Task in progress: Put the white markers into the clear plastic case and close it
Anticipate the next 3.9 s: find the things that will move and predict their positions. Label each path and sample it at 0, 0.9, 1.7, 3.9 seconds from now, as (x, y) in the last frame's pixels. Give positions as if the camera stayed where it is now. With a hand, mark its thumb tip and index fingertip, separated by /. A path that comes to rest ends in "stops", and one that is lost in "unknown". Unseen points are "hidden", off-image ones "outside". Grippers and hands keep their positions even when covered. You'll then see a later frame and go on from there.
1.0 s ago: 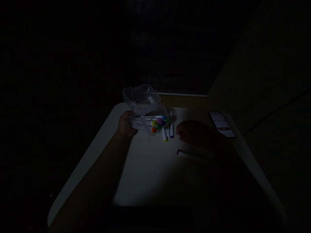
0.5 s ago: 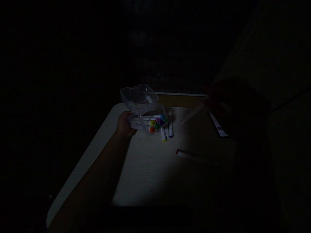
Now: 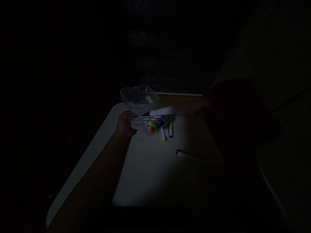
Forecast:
white marker with pink cap: (181, 108) (161, 122) (147, 121) hidden
white marker with red cap: (191, 156) (191, 156) (191, 156) (190, 103)
right hand: (193, 107)/(187, 98) (167, 127)/(160, 123) (174, 133)/(169, 126) (203, 102)/(204, 97)

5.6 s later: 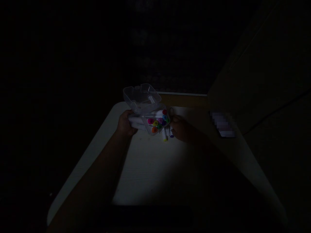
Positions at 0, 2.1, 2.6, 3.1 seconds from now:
white marker with dark blue cap: (172, 126) hidden hidden (180, 107)

